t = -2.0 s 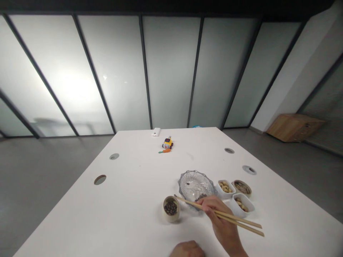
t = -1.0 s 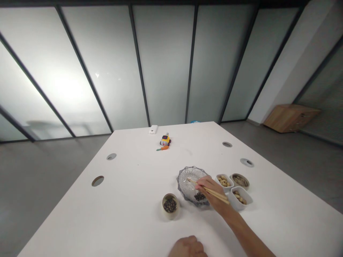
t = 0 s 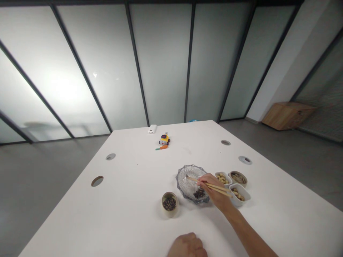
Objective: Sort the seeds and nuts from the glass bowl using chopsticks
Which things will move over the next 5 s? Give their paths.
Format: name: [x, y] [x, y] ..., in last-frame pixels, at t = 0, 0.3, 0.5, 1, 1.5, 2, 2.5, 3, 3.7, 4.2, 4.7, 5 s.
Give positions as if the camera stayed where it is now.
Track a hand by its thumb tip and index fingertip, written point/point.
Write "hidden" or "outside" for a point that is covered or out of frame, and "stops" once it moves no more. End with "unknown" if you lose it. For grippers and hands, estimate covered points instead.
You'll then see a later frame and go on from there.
pair of wooden chopsticks: [208, 186] [208, 186] [208, 186] [209, 187] [210, 186] [212, 188] [213, 187] [214, 188] [221, 190] [223, 186] stops
right hand: [199, 182]/[198, 185] [198, 181]/[197, 185] [197, 182]/[197, 185] [199, 183]/[199, 187] [201, 182]/[200, 186] [202, 183]/[201, 188] [203, 183]/[203, 186] [203, 184]/[202, 188] [209, 183]/[206, 188] [210, 181]/[211, 186] [213, 182]/[216, 190] [209, 184]/[215, 191]

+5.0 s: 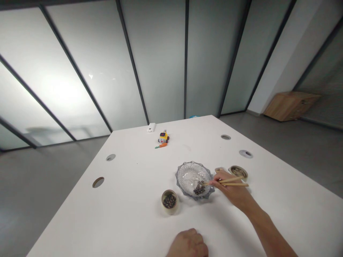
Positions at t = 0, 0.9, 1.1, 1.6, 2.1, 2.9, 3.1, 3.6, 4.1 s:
pair of wooden chopsticks: [225, 183] [226, 184] [226, 184] [217, 194] [226, 182] [222, 182] [222, 183] stops
right hand: [209, 180]/[215, 187] [210, 181]/[215, 188] [210, 182]/[215, 188] [200, 189]/[200, 196] [211, 176]/[212, 181] [210, 178]/[211, 183] [209, 179]/[210, 184] [210, 178]/[213, 186] [209, 183]/[214, 188]

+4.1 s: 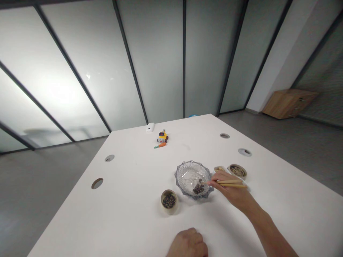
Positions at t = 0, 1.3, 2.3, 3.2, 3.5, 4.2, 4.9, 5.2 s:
right hand: [208, 182]/[213, 188] [208, 182]/[215, 189] [211, 177]/[212, 179] [210, 178]/[213, 185] [209, 178]/[210, 183] [210, 177]/[209, 180] [207, 178]/[207, 184] [207, 179]/[208, 183]

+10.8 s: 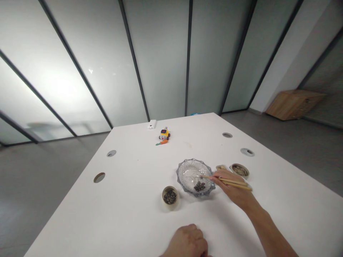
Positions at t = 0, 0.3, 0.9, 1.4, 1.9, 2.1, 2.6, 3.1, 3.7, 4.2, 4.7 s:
pair of wooden chopsticks: [226, 181] [225, 181] [228, 181] [227, 183] [211, 197] [225, 187] [221, 184] [220, 185] [220, 183] [230, 184] [229, 183]
right hand: [211, 177]/[213, 182] [210, 178]/[213, 183] [212, 177]/[216, 184] [211, 181]/[215, 187] [195, 193]/[193, 197] [206, 180]/[205, 183] [207, 180]/[209, 187] [204, 183]/[205, 187] [206, 180]/[206, 184] [212, 177]/[210, 180] [212, 177]/[211, 184]

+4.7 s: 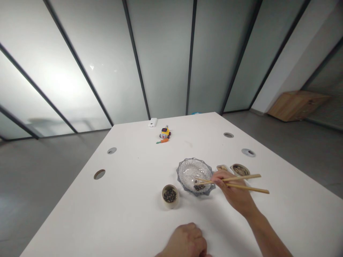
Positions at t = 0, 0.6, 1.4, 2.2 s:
pair of wooden chopsticks: [230, 183] [222, 185] [215, 194] [224, 189]
left hand: outside/[200, 256] [212, 256]/[197, 249] outside/[203, 253] outside
right hand: [213, 177]/[212, 184] [208, 182]/[209, 188] [199, 190]/[196, 194] [207, 184]/[208, 189]

